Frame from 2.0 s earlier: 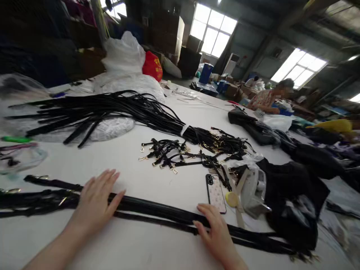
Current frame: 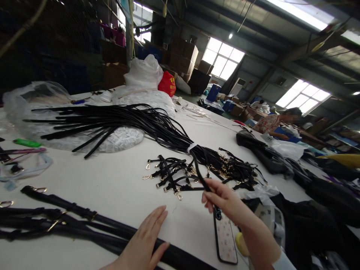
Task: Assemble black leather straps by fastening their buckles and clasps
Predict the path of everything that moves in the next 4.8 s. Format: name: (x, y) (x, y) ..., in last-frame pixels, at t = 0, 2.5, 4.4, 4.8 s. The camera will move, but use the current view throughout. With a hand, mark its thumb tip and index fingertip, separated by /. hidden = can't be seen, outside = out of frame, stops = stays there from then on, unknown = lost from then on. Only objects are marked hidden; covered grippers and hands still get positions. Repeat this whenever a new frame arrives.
long black leather strap: (199, 173) outside outside outside
left hand: (162, 243)/(168, 216) outside outside outside
right hand: (204, 195)/(199, 189) outside unknown

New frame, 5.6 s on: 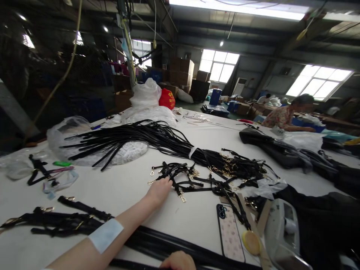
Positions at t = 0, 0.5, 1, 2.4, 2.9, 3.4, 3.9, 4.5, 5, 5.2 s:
long black leather strap: outside outside outside (185, 244) (185, 245) (183, 247) outside outside outside outside
short black strap with gold buckle and clasp: (165, 175) (100, 203) (128, 234) (111, 247) (104, 257) (114, 265) (134, 263) outside stops
left hand: (164, 187)/(171, 188) (106, 196)/(111, 194) (136, 228)/(144, 207) (125, 233)/(142, 215) (132, 222)/(135, 233) (141, 214)/(152, 225) (179, 248)/(180, 249) outside outside/(195, 269) outside/(194, 265)

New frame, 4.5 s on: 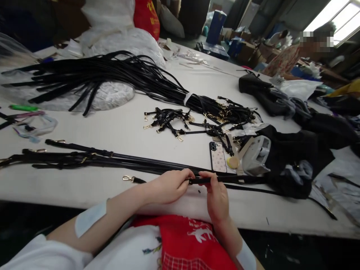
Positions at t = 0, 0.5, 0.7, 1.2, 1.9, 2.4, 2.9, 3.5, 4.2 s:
long black leather strap: (253, 189) (249, 188) (250, 188) (250, 191) (259, 195) (255, 195) (253, 194) (269, 195) (267, 198)
short black strap with gold buckle and clasp: (143, 181) (142, 181) (141, 181) (144, 184) (149, 185) (148, 186) (150, 186) (186, 182) (185, 182)
left hand: (188, 182)/(195, 181) (188, 181)/(192, 177) (187, 180)/(192, 175) (186, 184)/(190, 179) (190, 184)/(196, 175) (191, 186)/(196, 179) stops
right hand: (214, 175)/(200, 174) (206, 177)/(195, 176) (202, 178)/(193, 176) (196, 187)/(190, 180) (205, 188)/(200, 180) (202, 191)/(196, 184) (205, 190)/(199, 183) (232, 177)/(213, 165) (211, 167)/(204, 175)

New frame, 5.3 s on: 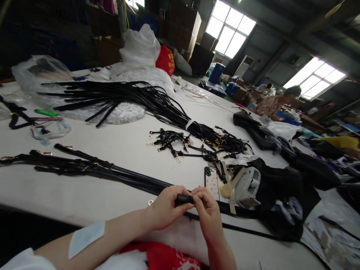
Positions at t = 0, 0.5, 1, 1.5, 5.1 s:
short black strap with gold buckle and clasp: (181, 199) (183, 198) (168, 198) (165, 197) hidden
left hand: (191, 203)/(190, 200) (183, 184)/(192, 191) (179, 204)/(182, 205) (175, 207)/(180, 202) unknown
right hand: (197, 195)/(195, 204) (186, 204)/(189, 204) (193, 206)/(195, 204) (186, 203)/(180, 202) (211, 148)/(214, 148)

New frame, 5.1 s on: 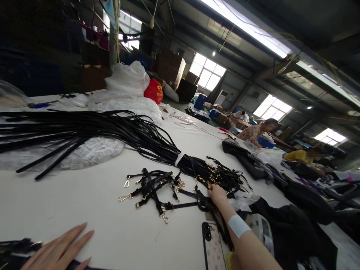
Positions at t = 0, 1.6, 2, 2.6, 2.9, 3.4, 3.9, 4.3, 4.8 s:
long black leather strap: (197, 175) outside outside outside outside outside outside outside outside
short black strap with gold buckle and clasp: hidden hidden hidden hidden hidden hidden (159, 211) (138, 227) (151, 215)
right hand: (208, 189)/(210, 188) outside outside outside outside outside outside outside outside

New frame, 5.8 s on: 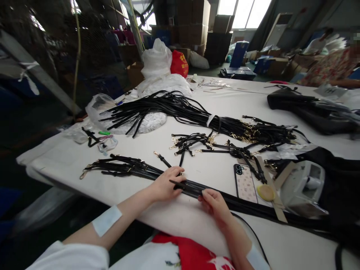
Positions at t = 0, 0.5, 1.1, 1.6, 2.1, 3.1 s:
long black leather strap: (242, 219) (239, 220) (246, 236) (240, 236) (237, 232) outside
short black strap with gold buckle and clasp: (167, 164) (165, 191) (170, 213) (213, 200) (212, 200) (197, 207)
left hand: (179, 187)/(185, 180) (186, 171)/(183, 176) (205, 189)/(201, 197) (219, 205)/(218, 212) (220, 201)/(218, 209) (221, 204)/(216, 209)
right hand: (202, 191)/(198, 200) (211, 187)/(207, 195) (209, 191)/(204, 195) (265, 211)/(243, 200) (277, 211)/(255, 206) (235, 208)/(230, 206)

